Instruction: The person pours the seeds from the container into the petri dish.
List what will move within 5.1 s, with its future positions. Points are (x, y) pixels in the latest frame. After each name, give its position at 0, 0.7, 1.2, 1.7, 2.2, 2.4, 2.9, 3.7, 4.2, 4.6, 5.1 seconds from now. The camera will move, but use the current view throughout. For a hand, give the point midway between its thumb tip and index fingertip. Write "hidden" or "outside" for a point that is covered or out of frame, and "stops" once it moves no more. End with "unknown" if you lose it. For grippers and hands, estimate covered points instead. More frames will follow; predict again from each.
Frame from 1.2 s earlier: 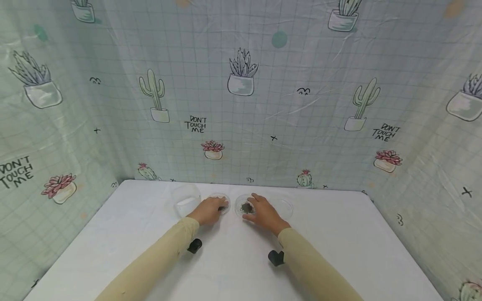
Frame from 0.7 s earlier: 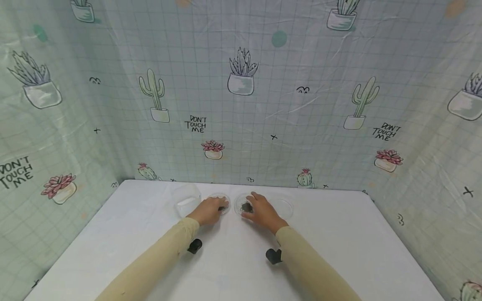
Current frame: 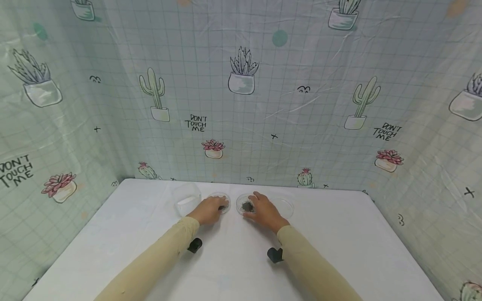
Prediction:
clear plastic container: (186, 201) (186, 201) (186, 201) (186, 201) (186, 201) (186, 201) (187, 200) (186, 199) (187, 196) (188, 192) (199, 189)
left hand: (223, 208) (224, 205) (220, 201) (213, 198) (203, 197) (199, 195) (186, 192) (179, 197) (180, 195) (182, 189) (192, 187)
right hand: (245, 207) (258, 202) (268, 205) (273, 205) (281, 208) (283, 208) (285, 210) (283, 210) stops

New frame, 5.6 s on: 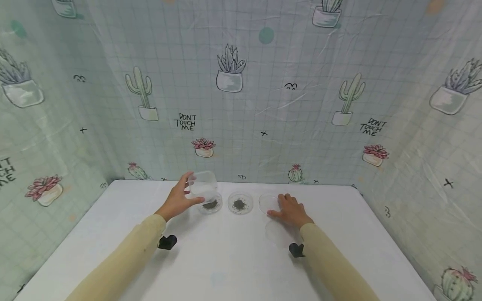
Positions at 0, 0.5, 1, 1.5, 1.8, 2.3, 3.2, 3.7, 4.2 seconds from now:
clear plastic container: (203, 187) (214, 188) (222, 187) (226, 186) (229, 183) (236, 183) (247, 187) (252, 189) (253, 190)
left hand: (197, 185) (208, 187) (216, 186) (221, 184) (223, 182) (230, 181) (244, 184) (251, 185) (255, 186)

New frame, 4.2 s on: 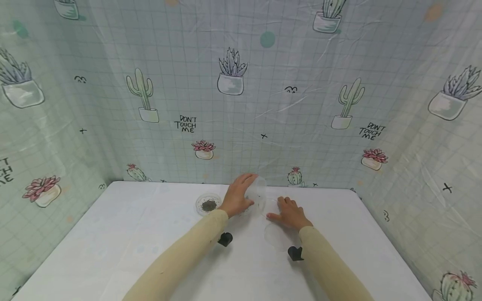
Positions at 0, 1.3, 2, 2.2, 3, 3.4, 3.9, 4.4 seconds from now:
clear plastic container: (253, 193) (261, 195) (266, 196) (267, 196) (266, 197) (264, 195) (259, 194) (249, 194)
left hand: (254, 189) (262, 191) (271, 193) (272, 194) (265, 191) (261, 190) (256, 190) (247, 190)

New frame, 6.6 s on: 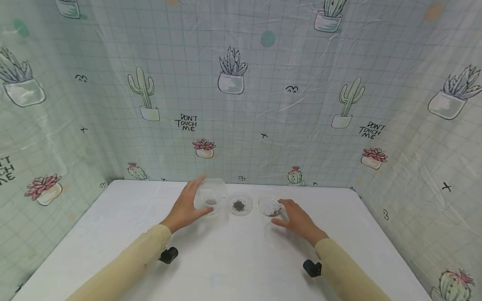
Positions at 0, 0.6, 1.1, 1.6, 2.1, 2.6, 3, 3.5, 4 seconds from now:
clear plastic container: (211, 195) (200, 197) (191, 199) (185, 202) (183, 205) stops
clear petri dish lid: (279, 232) (279, 232) (279, 232) (279, 232) (279, 233) (278, 230) (278, 224) (276, 217) (274, 211)
left hand: (207, 193) (196, 196) (186, 199) (180, 202) (176, 204) (174, 206) (177, 197) (183, 200) (183, 202)
right hand: (275, 212) (274, 215) (272, 223) (272, 230) (271, 235) (273, 231) (274, 225) (271, 217) (269, 211)

